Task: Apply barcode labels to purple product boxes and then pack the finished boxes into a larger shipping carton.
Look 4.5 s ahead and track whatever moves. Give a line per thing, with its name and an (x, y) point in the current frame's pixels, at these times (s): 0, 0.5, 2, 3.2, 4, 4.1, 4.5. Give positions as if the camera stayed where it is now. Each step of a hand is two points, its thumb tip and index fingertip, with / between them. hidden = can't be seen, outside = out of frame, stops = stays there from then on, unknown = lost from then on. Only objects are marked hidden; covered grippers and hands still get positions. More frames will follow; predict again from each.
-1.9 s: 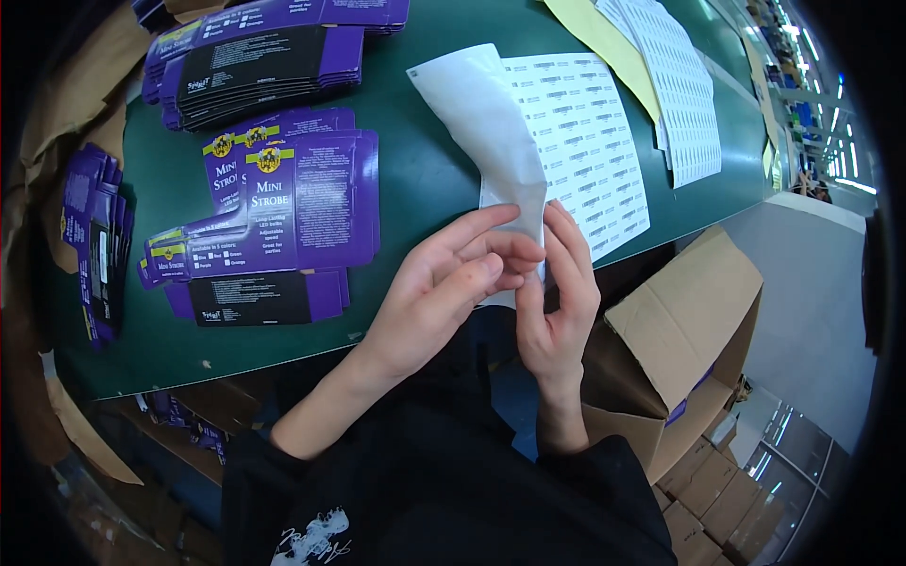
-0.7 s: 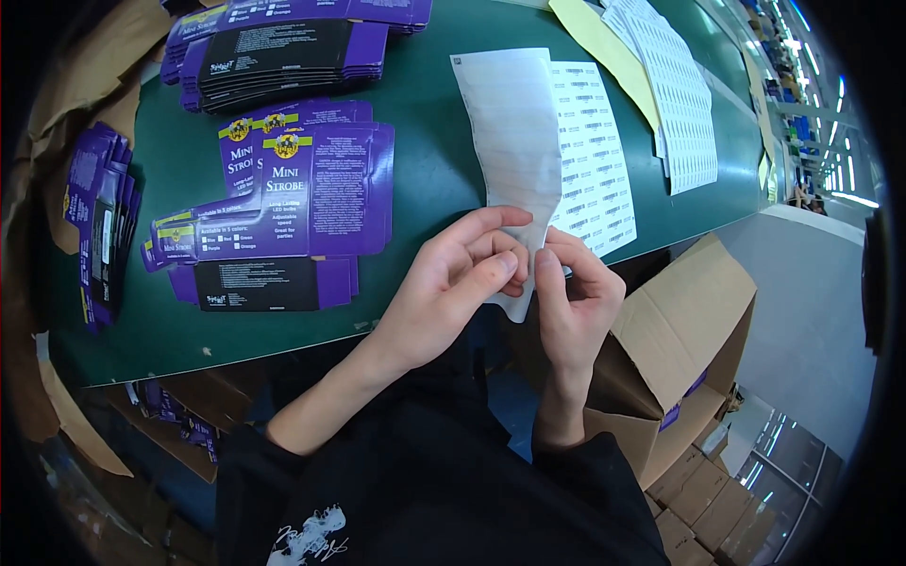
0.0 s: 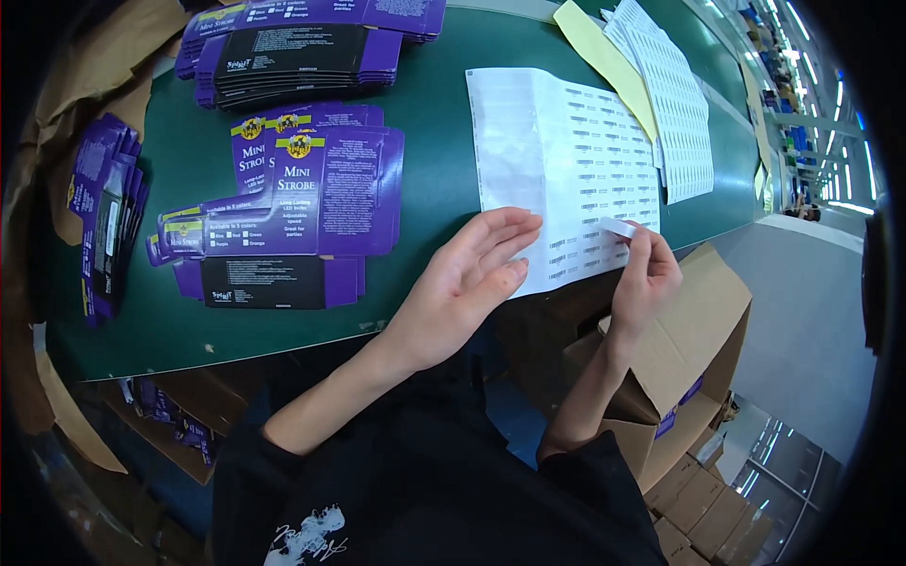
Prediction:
small white barcode sticker: (617, 226) (492, 284) (301, 355) (229, 291) (235, 282) stops
left hand: (519, 265)/(529, 214) (469, 358)/(476, 271) (304, 416)/(301, 331) (279, 343)/(249, 300) (285, 336)/(270, 293) stops
right hand: (638, 232)/(623, 229) (507, 293)/(516, 291) (378, 340)/(389, 306) (369, 312)/(340, 266) (359, 305)/(335, 260) stops

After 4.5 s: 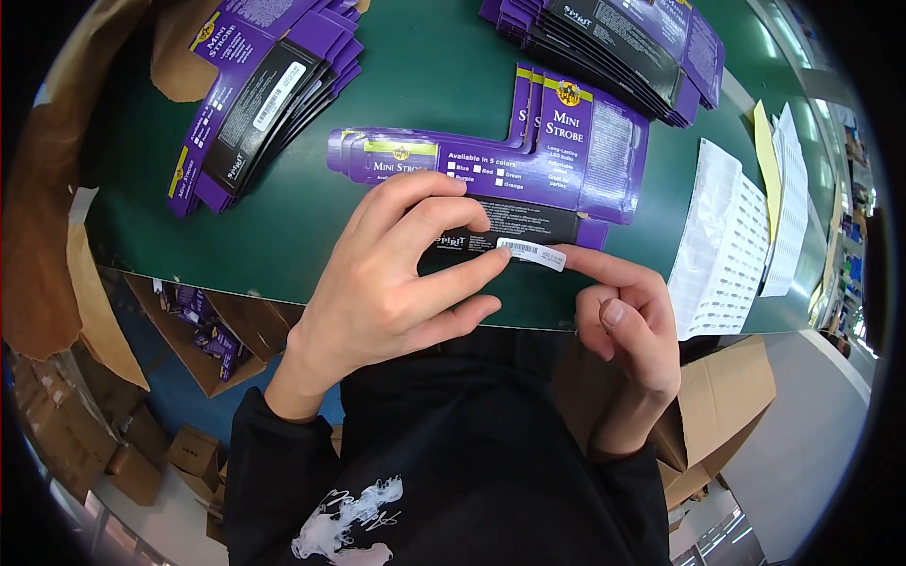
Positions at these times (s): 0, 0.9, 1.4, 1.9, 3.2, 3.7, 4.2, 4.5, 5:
flat purple Mini Strobe box: (522, 177) (522, 177) (522, 177) (528, 173) (245, 72) stops
small white barcode sticker: (531, 253) (529, 252) (525, 246) (273, 81) stops
left hand: (467, 301)/(497, 259) (480, 281)/(482, 230) (462, 265)/(476, 226) (454, 256)/(470, 221) (359, 231)/(308, 164) (669, 365)/(691, 278) (685, 340)/(682, 265) (686, 327)/(689, 254) (667, 368)/(676, 277)
right hand: (599, 311)/(558, 252) (488, 364)/(533, 253) (455, 349)/(547, 249) (492, 353)/(571, 257) (714, 267)/(719, 234) (700, 306)/(729, 281) (690, 308)/(716, 281) (680, 312)/(708, 289) (660, 316)/(699, 292)

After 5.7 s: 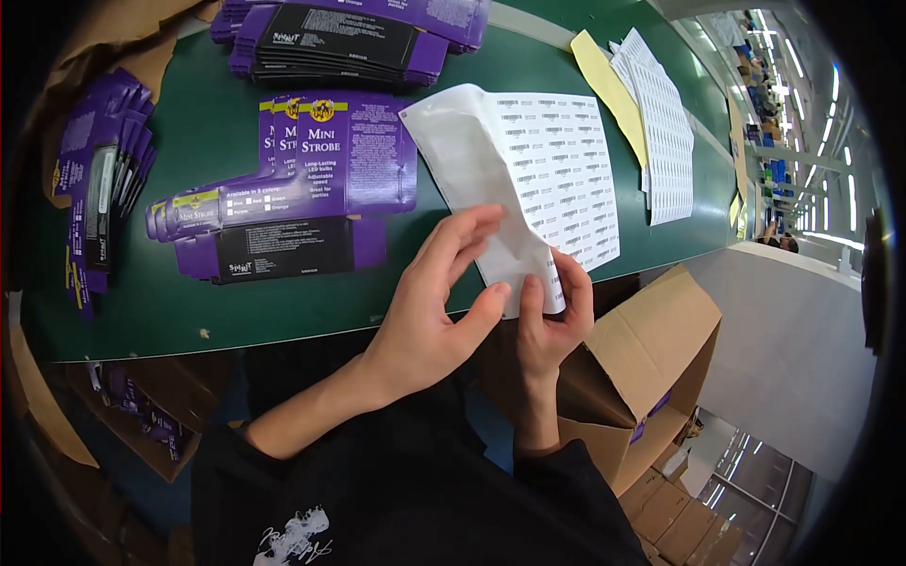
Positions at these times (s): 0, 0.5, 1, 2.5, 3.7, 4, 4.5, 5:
white barcode label sheet: (524, 184) (519, 183) (526, 194) (525, 198) (529, 199) (544, 205) (550, 192) (542, 187)
small white barcode sticker: hidden hidden hidden hidden hidden (558, 280) (595, 264) (485, 264)
left hand: (501, 288)/(496, 212) (516, 270)/(544, 246) (508, 277)/(508, 268) (522, 278)/(524, 271) (509, 276)/(532, 261) (493, 300)/(511, 249) (524, 297)/(537, 244) (476, 371)/(466, 270)
right hand: (535, 277)/(551, 248) (550, 283)/(557, 268) (524, 303)/(546, 283) (538, 304)/(551, 291) (543, 293)/(544, 286) (567, 276)/(558, 271) (617, 263)/(609, 260) (494, 272)/(506, 277)

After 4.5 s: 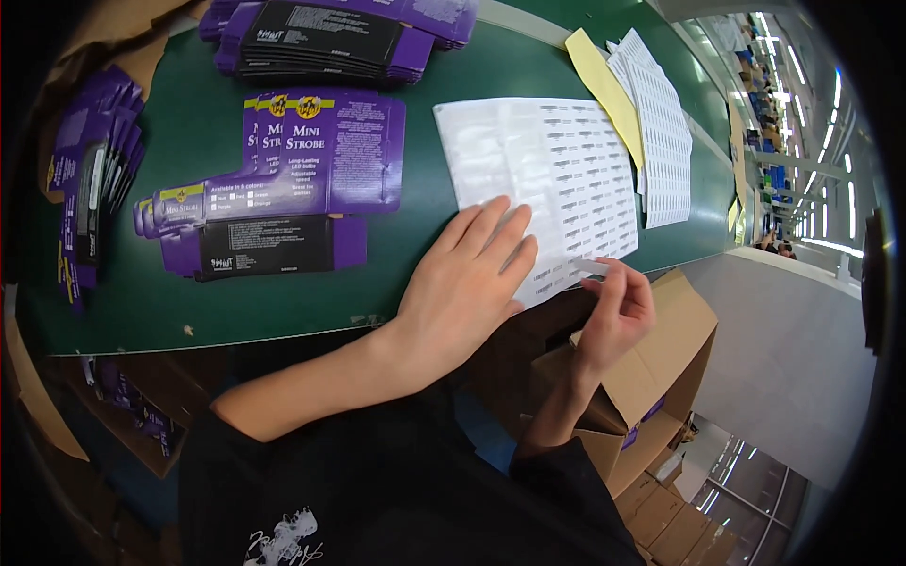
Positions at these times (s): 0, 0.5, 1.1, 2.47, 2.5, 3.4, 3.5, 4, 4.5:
small white barcode sticker: (590, 266) (479, 263) (370, 291) (323, 263) (323, 263) (323, 262) (324, 261) (318, 256) (316, 253)
left hand: (516, 298)/(530, 244) (462, 373)/(454, 268) (313, 367)/(322, 279) (279, 323)/(279, 280) (280, 323)/(279, 280) (269, 304)/(278, 266) (269, 302)/(278, 266) (262, 288)/(258, 246) (253, 281)/(257, 244)
right hand: (613, 265)/(605, 262) (485, 272)/(497, 277) (358, 321)/(367, 295) (375, 296)/(352, 265) (374, 296)/(351, 265) (375, 295)/(352, 264) (377, 292)/(356, 260) (298, 370)/(321, 253) (281, 356)/(317, 245)

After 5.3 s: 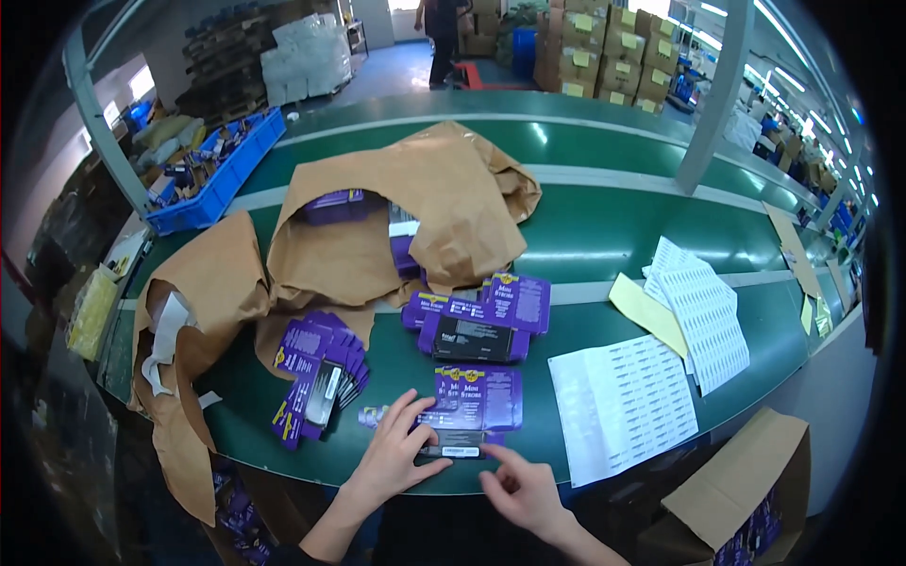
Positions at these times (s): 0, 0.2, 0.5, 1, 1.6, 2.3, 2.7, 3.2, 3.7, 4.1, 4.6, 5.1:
white barcode label sheet: (620, 403) (620, 403) (620, 403) (620, 403) (620, 403) (608, 383) (598, 398) (596, 400) (596, 401) (602, 404) (619, 397) (613, 395)
flat purple Mini Strobe box: (460, 419) (466, 417) (463, 424) (306, 376) stops
small white barcode sticker: (460, 451) (460, 451) (467, 461) (319, 387) hidden hidden hidden (322, 383) stops
small white barcode sticker: hidden hidden hidden hidden hidden hidden hidden hidden (596, 459) (628, 452) (632, 444) (618, 450)
left hand: (445, 457)/(433, 437) (451, 461)/(438, 436) (455, 469)/(448, 430) (318, 414)/(302, 396) (530, 502)/(543, 471) (580, 476)/(581, 436) (586, 459)/(583, 461) (593, 449)/(597, 459) (593, 450)/(589, 461) (601, 460)/(594, 462) (601, 468)/(613, 433) (589, 491)/(592, 440)
right hand: (477, 479)/(479, 452) (495, 459)/(494, 440) (549, 437)/(540, 423) (549, 440)/(538, 426) (639, 453)/(652, 431) (587, 466)/(599, 442) (582, 476)/(595, 456) (589, 482)/(599, 460) (596, 465)/(596, 459) (635, 447)/(625, 449) (645, 436)/(637, 442) (624, 444)/(627, 445)

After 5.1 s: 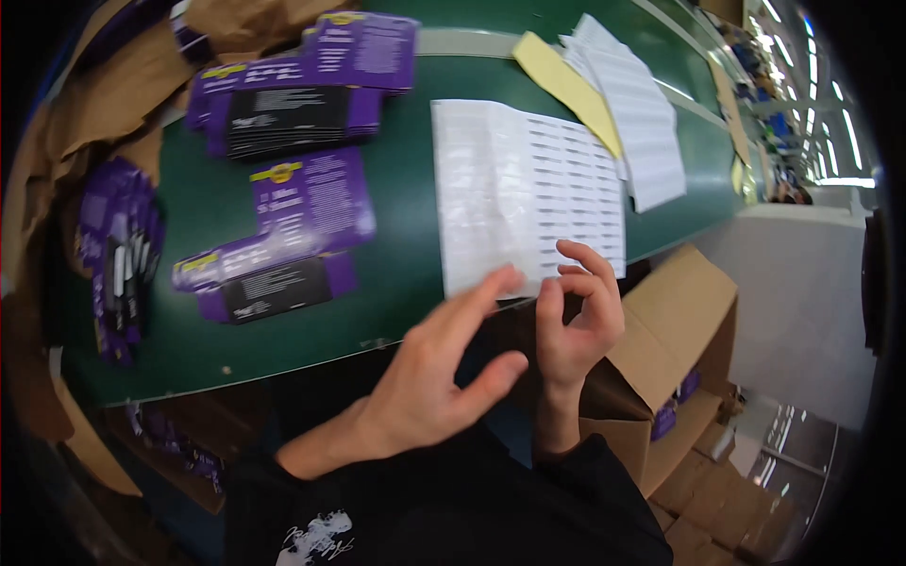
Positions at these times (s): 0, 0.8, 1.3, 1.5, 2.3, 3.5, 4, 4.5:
flat purple Mini Strobe box: (280, 248) (280, 248) (280, 248) (280, 248) (280, 248) (280, 248) (286, 255) (295, 288)
small white barcode sticker: (546, 284) (339, 342) (323, 295) (321, 295) (316, 293) (309, 291) (302, 304) hidden
left hand: (512, 360)/(511, 276) (291, 395)/(284, 335) (297, 351)/(288, 323) (301, 348)/(292, 321) (297, 336)/(292, 306) (286, 326)/(272, 289) (281, 322)/(264, 272) (250, 331)/(225, 300)
right hand: (556, 277)/(560, 279) (367, 340)/(369, 326) (335, 292)/(342, 287) (334, 290)/(342, 287) (331, 290)/(340, 285) (335, 271)/(343, 245) (418, 279)/(407, 238) (455, 278)/(440, 233)

